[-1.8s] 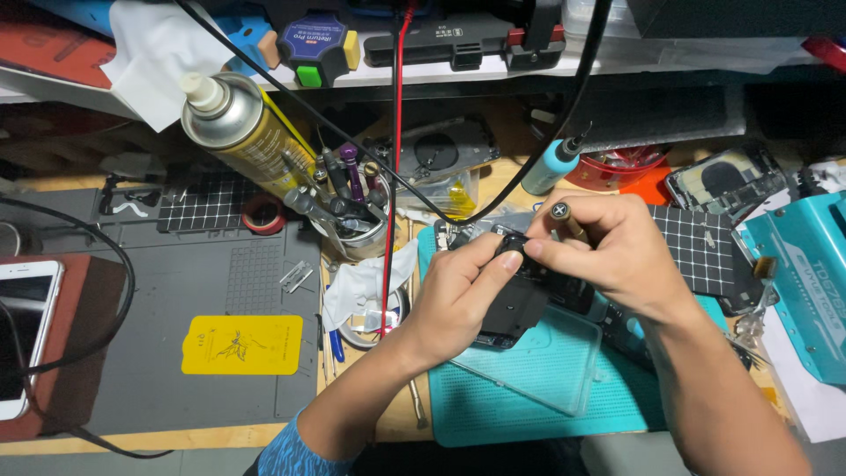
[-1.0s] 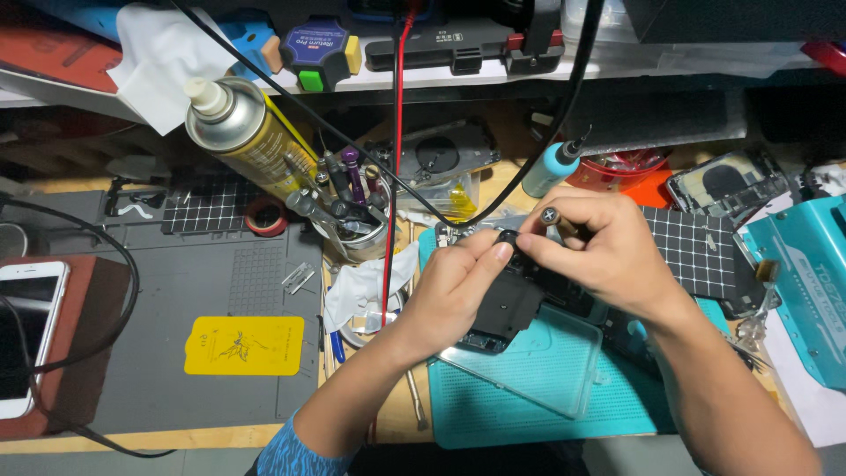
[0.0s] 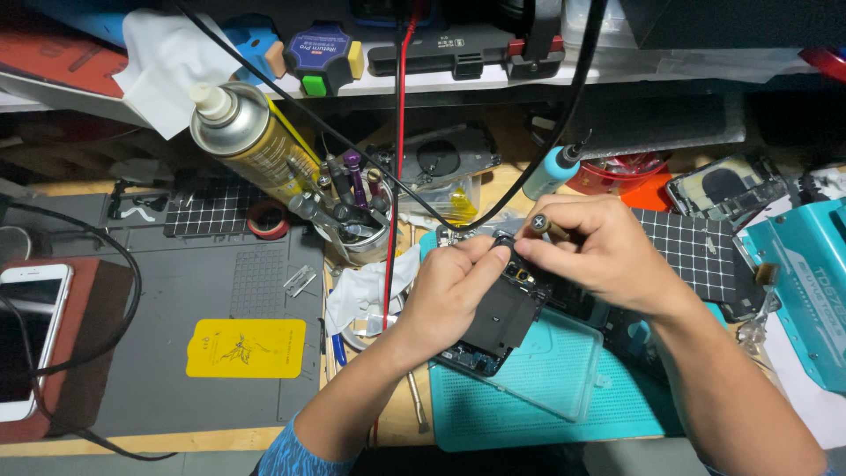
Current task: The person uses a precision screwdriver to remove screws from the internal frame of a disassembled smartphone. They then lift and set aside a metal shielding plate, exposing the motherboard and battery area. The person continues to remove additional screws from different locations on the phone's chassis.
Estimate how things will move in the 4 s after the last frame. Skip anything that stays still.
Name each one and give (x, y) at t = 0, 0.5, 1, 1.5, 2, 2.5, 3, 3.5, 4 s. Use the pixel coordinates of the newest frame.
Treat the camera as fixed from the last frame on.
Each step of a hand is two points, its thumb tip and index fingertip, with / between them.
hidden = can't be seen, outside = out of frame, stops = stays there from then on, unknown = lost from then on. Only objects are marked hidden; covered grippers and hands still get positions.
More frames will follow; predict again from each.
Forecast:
disassembled black smartphone: (497, 308) (498, 315) (492, 299) (496, 290) (496, 290) (497, 287) (497, 284) stops
brass precision screwdriver: (551, 231) (557, 232) (636, 211) (570, 231) (563, 232) (558, 218) (550, 210) (550, 222) (545, 224)
left hand: (505, 251)/(489, 282) (510, 255)/(507, 282) (487, 239)/(501, 251) (476, 230)/(491, 237) (476, 229)/(494, 235) (474, 232)/(488, 242) (472, 227)/(480, 240) (469, 226)/(481, 237) (465, 223)/(478, 230)
right hand: (523, 250)/(519, 243) (529, 246)/(526, 247) (668, 188)/(628, 198) (544, 237)/(606, 179) (532, 241)/(580, 187) (532, 220)/(547, 164) (526, 209)/(538, 157) (548, 235)/(548, 178) (544, 240)/(552, 189)

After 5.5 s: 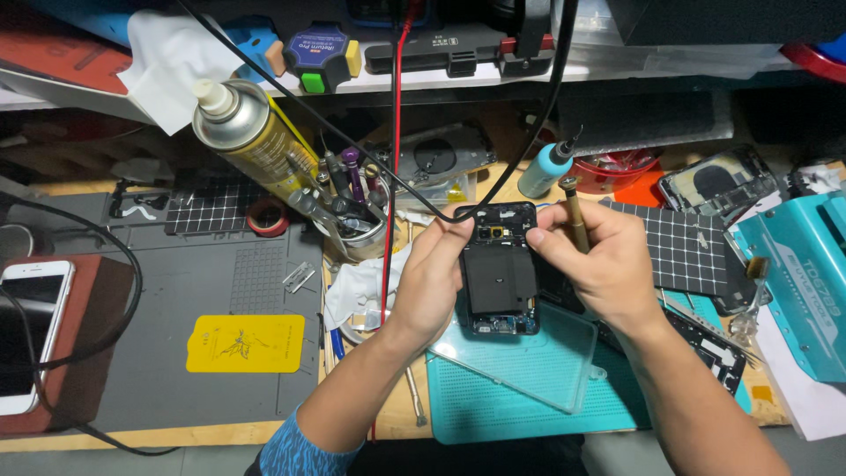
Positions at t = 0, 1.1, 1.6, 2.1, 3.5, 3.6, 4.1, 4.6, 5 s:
disassembled black smartphone: (501, 270) (515, 272) (470, 256) (458, 255) (460, 258) (477, 274) (511, 287) stops
brass precision screwdriver: (576, 219) (592, 199) (586, 245) (552, 271) (564, 272) (587, 256) (604, 240) stops
left hand: (467, 215)/(489, 213) (476, 234)/(499, 210) (450, 216)/(461, 198) (453, 235)/(443, 180) (466, 254)/(477, 247) (494, 283)/(495, 267) (534, 299)/(529, 280) (530, 294)/(527, 286) (528, 291)/(524, 284)
right hand: (534, 233)/(538, 228) (550, 210)/(545, 202) (599, 226)/(581, 242) (541, 288)/(534, 241) (553, 295)/(558, 222) (578, 276)/(608, 197) (590, 258)/(636, 179) (587, 255)/(636, 173) (583, 258)/(637, 178)

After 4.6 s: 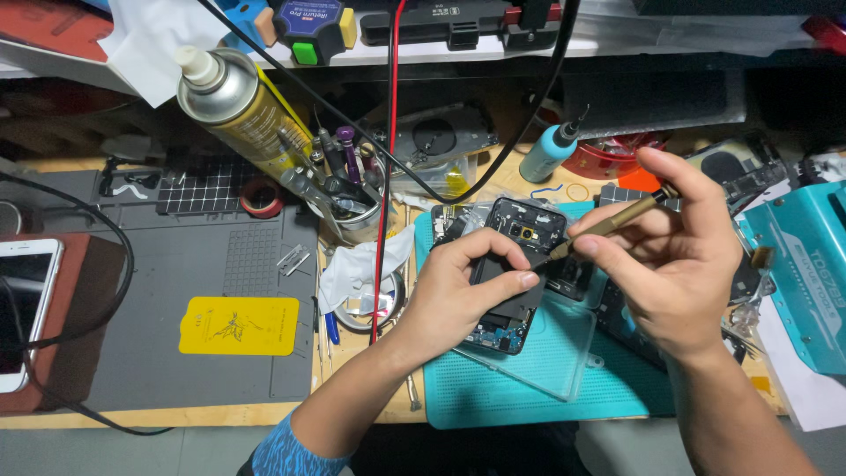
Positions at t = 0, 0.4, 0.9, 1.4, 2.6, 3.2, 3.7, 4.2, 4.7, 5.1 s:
disassembled black smartphone: (510, 275) (509, 275) (508, 277) (506, 276) (516, 277) (513, 275) (507, 260) (499, 256) (496, 255) (491, 258)
brass precision screwdriver: (609, 225) (608, 227) (605, 233) (587, 251) (563, 249) (540, 245) (535, 225) (534, 217) (528, 219) (514, 220)
left hand: (529, 280)/(526, 272) (527, 277)/(524, 270) (528, 277)/(524, 270) (528, 278)/(522, 273) (504, 275)/(490, 186) (500, 258)/(502, 203) (496, 249)/(488, 197) (482, 248)/(482, 204) (476, 243)/(478, 200) (471, 243)/(475, 197)
right hand: (589, 241)/(644, 156) (585, 244)/(645, 160) (581, 248)/(646, 170) (568, 272)/(613, 200) (541, 258)/(590, 213) (527, 251)/(561, 200) (510, 225)/(546, 173) (505, 209)/(539, 164) (502, 220)/(528, 174) (506, 235)/(535, 178)

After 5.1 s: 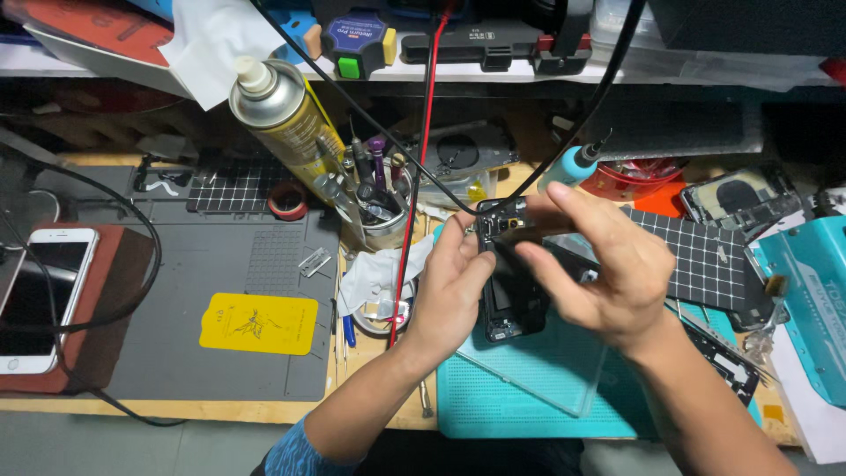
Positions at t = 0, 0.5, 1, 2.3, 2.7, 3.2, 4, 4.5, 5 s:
disassembled black smartphone: (510, 270) (513, 274) (504, 273) (508, 290) (513, 279) (506, 282) (508, 283) (502, 278) (510, 288)
brass precision screwdriver: (539, 233) (574, 240) (604, 200) (596, 239) (587, 234) (576, 249) (583, 252) (575, 264) (579, 263)
left hand: (491, 254)/(497, 211) (491, 230)/(503, 211) (481, 225)/(496, 232) (463, 221)/(497, 226) (472, 216)/(504, 219) (518, 243)/(503, 216) (522, 237)/(496, 209) (505, 233)/(486, 199) (507, 222)/(508, 205)
right hand: (529, 247)/(563, 193) (553, 242)/(615, 180) (573, 209)/(564, 194) (574, 256)/(557, 245) (560, 250)/(557, 250) (540, 257)/(550, 269) (547, 270)/(545, 260) (542, 325)/(534, 229) (536, 289)/(545, 269)

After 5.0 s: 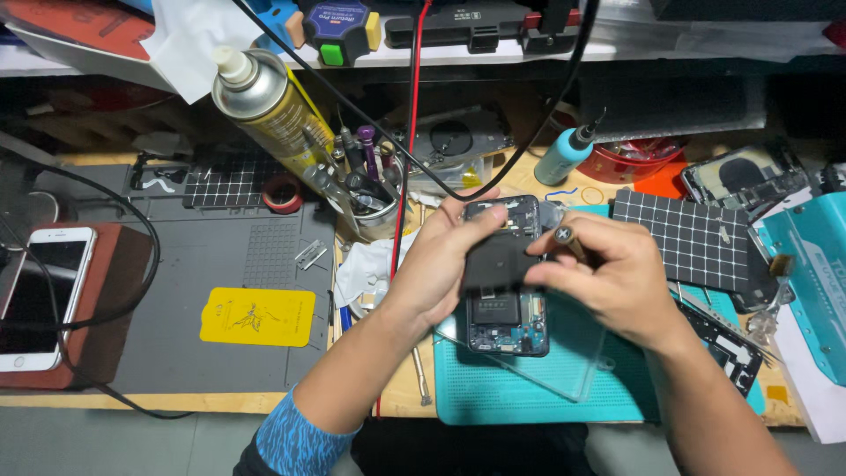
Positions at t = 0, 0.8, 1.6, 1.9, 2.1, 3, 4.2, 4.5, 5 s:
disassembled black smartphone: (505, 275) (486, 251) (486, 236) (488, 240) (490, 241) (499, 238) stops
brass precision screwdriver: (574, 247) (619, 242) (561, 269) (554, 270) (582, 257) (661, 227) (612, 232) (631, 245) (601, 236)
small black shielding plate: hidden (573, 286) (561, 282) (553, 282) (559, 269) (588, 212) (528, 283) (522, 293) (536, 291)
left hand: (500, 208)/(502, 191) (496, 220)/(492, 202) (492, 198)/(489, 184) (492, 194)/(491, 182) (491, 192)/(494, 183) (488, 219)/(496, 174) (507, 218)/(511, 193) (503, 212)/(508, 181) (502, 204)/(508, 177)
right hand: (531, 275)/(540, 255) (590, 262)/(609, 255) (544, 299)/(549, 260) (539, 293)/(541, 260) (566, 263)/(568, 252) (615, 240)/(616, 220) (567, 253)/(573, 240) (571, 264)/(579, 255) (558, 245)/(561, 239)

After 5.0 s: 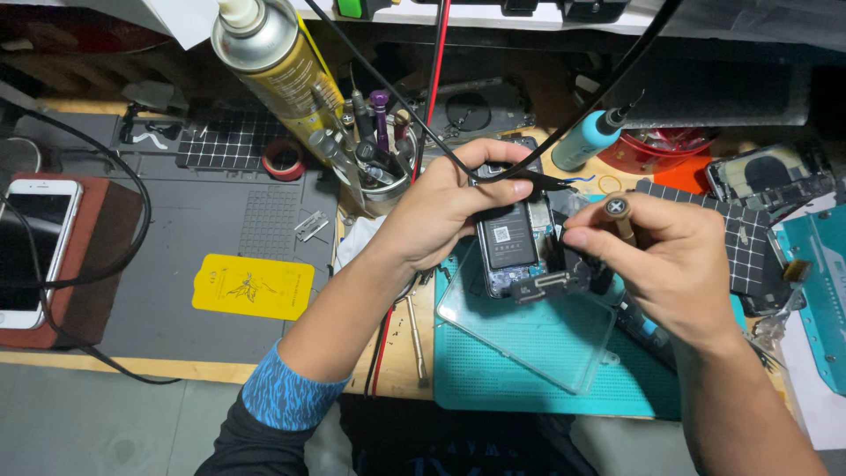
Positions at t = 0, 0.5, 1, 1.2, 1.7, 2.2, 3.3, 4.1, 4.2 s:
disassembled black smartphone: (518, 222) (523, 219) (523, 218) (525, 220) (523, 217) (563, 173) (557, 182) (535, 211) (535, 209)
brass precision screwdriver: (624, 229) (612, 226) (589, 234) (587, 236) (614, 228) (620, 230) (610, 240) (602, 242) (601, 237)
small black shielding plate: (549, 282) (537, 278) (530, 278) (529, 279) (532, 272) (559, 242) hidden (545, 290) (546, 286)
left hand: (521, 187)/(530, 159) (526, 184)/(536, 155) (524, 183)/(532, 153) (525, 184)/(533, 153) (521, 184)/(530, 154) (534, 235)/(493, 117) (529, 253)/(539, 240) (536, 250)/(553, 197) (544, 237)/(563, 209)
right hand: (576, 236)/(580, 230) (565, 234)/(567, 227) (545, 259)/(554, 225) (540, 262)/(551, 224) (565, 241)/(565, 219) (569, 245)/(569, 231) (557, 254)/(558, 238) (566, 259)/(558, 255) (567, 254)/(558, 243)

